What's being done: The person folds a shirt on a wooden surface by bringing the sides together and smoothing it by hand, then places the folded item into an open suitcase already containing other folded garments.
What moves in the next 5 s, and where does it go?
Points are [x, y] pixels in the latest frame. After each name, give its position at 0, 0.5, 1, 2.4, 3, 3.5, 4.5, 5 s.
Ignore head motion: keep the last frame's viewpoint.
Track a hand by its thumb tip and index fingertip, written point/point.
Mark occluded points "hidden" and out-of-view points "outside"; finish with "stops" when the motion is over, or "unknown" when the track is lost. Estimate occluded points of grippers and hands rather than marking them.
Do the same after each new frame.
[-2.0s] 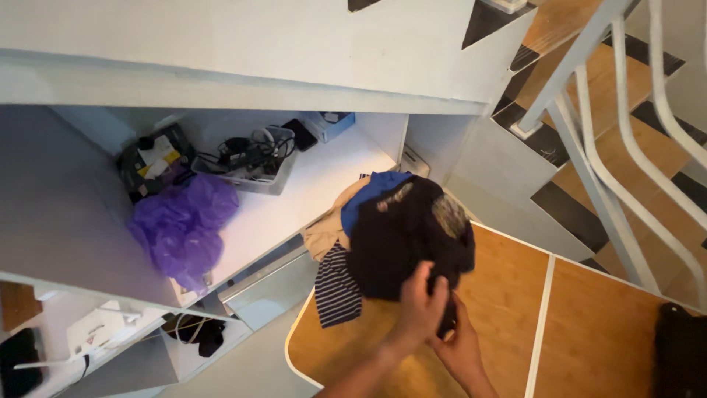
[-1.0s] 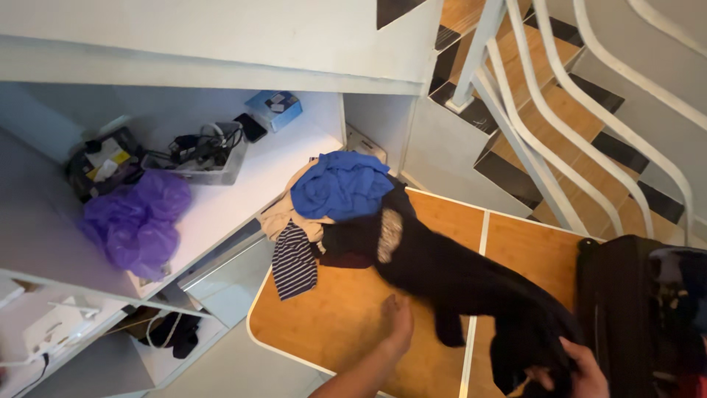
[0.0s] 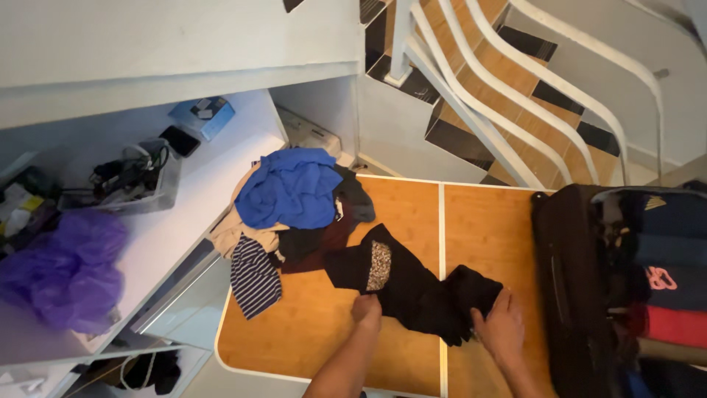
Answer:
black T-shirt with patterned patches: [418, 293] [431, 292] [435, 306] [426, 309] [399, 291] [401, 284] [437, 266] [435, 256]
left hand: [376, 293]/[373, 299] [405, 281]/[411, 287] [391, 256]/[398, 267] [424, 287]/[392, 235] [363, 243]/[374, 238] [351, 243]/[372, 240] [363, 190]/[355, 182] [368, 167]/[365, 161]
right hand: [472, 311]/[497, 296] [425, 329]/[443, 308] [468, 277]/[468, 268] [427, 283]/[415, 273] [423, 304]/[426, 283] [455, 293]/[465, 270] [525, 226]/[529, 222] [516, 203]/[517, 204]

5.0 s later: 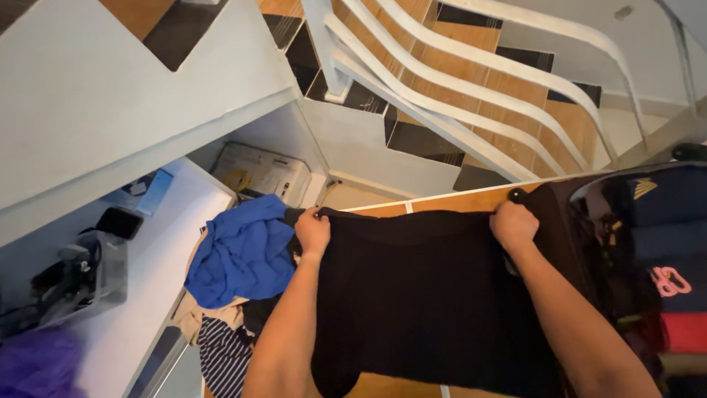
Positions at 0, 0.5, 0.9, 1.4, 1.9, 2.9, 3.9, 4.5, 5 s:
black T-shirt with patterned patches: [420, 298] [412, 283] [420, 290] [429, 317] [436, 337] [421, 340] [405, 349] [405, 341] [413, 338]
left hand: [324, 215]/[320, 208] [343, 309]/[335, 300] [360, 362]/[348, 334] outside/[355, 382] [330, 369]/[308, 370] outside outside [326, 382]/[318, 365] [337, 339]/[324, 316]
right hand: [498, 215]/[500, 215] [442, 295]/[435, 282] [404, 359]/[392, 338] outside/[404, 383] outside/[410, 396] outside/[499, 378] outside [409, 396]/[409, 376] [395, 337]/[398, 310]

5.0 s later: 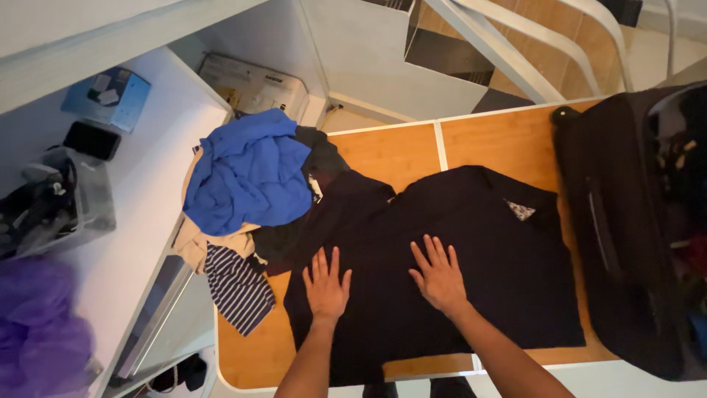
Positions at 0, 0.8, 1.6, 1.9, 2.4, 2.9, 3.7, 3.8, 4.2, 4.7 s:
black T-shirt with patterned patches: [431, 271] [428, 277] [427, 275] [425, 269] [427, 272] [428, 271] [426, 277] [423, 271] [417, 274] [420, 256]
left hand: [349, 271]/[333, 248] [397, 304]/[374, 280] [451, 322]/[436, 293] [457, 322]/[441, 290] [434, 319]/[415, 290] [382, 316]/[362, 289] [380, 365]/[372, 334] [385, 369]/[378, 341] [375, 373]/[371, 355] [364, 314]/[361, 306]
right hand: [412, 270]/[415, 243] [459, 299]/[470, 270] [453, 307]/[458, 279] [502, 297]/[516, 272] [473, 302]/[483, 273] [404, 312]/[407, 282] [480, 308]/[499, 300] [503, 312]/[529, 315] [545, 322]/[563, 341] [558, 285]/[575, 287]

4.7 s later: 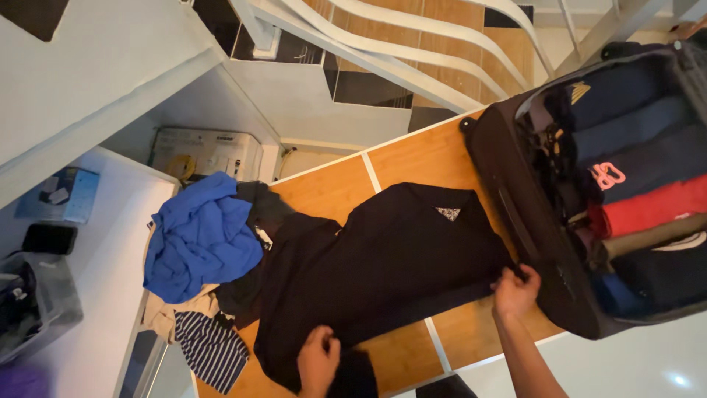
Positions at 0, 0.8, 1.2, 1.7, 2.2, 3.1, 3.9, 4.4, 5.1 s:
black T-shirt with patterned patches: [376, 271] [381, 261] [383, 253] [377, 259] [377, 259] [378, 260] [389, 272] [383, 289] [392, 279]
left hand: [332, 339]/[329, 332] [333, 326]/[323, 328] [314, 340]/[293, 359] [306, 339]/[311, 343] [303, 337]/[310, 341] [288, 328]/[278, 335] [294, 369]/[299, 374] [317, 333]/[305, 327] [315, 257]/[311, 248]
right hand: [506, 270]/[523, 268] [464, 252]/[474, 246] [368, 302]/[371, 295] [342, 290]/[345, 294] [327, 273]/[329, 270] [349, 299]/[353, 299] [380, 343]/[383, 338] [407, 303]/[407, 296] [453, 186]/[454, 183]

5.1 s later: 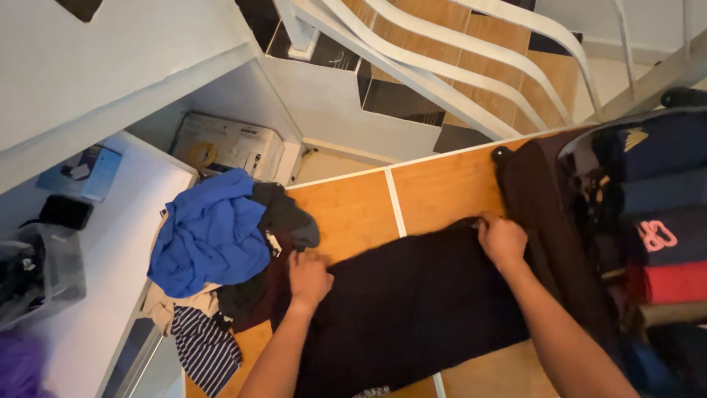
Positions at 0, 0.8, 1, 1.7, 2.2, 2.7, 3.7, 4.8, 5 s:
black T-shirt with patterned patches: [403, 310] [399, 285] [398, 286] [399, 279] [401, 276] [405, 280] [403, 320] [403, 346] [406, 344]
left hand: [326, 274]/[323, 263] [367, 274]/[340, 253] [368, 274]/[341, 254] [382, 257]/[358, 238] [392, 273]/[368, 253] [423, 324]/[404, 297] [365, 280]/[360, 252] [360, 356]/[362, 351] [362, 358]/[364, 349]
right hand: [480, 221]/[482, 217] [414, 262]/[413, 232] [445, 236]/[451, 213] [405, 233]/[407, 205] [422, 260]/[424, 230] [469, 286]/[483, 260] [474, 247]/[471, 228] [519, 330]/[522, 323] [527, 332]/[529, 324]

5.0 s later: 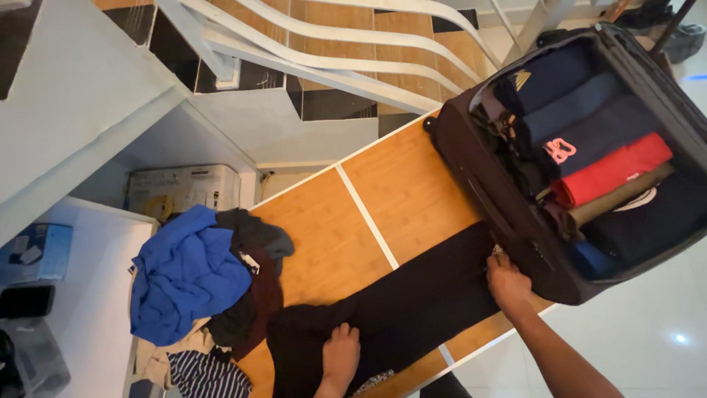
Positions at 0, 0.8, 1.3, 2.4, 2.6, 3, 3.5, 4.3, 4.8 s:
left hand: [356, 341]/[356, 333] [403, 315]/[387, 289] [403, 314]/[384, 287] [283, 318]/[305, 318] [300, 316]/[307, 324] [285, 354]/[288, 353] [279, 356]/[284, 352] [257, 321]/[263, 322] [296, 338]/[282, 321]
right hand: [490, 269]/[489, 261] [429, 284]/[427, 256] [450, 254]/[459, 229] [311, 331]/[304, 321] [318, 364]/[310, 360] [329, 395]/[326, 380] [348, 333]/[353, 335] [333, 328]/[328, 301] [318, 333]/[314, 305]

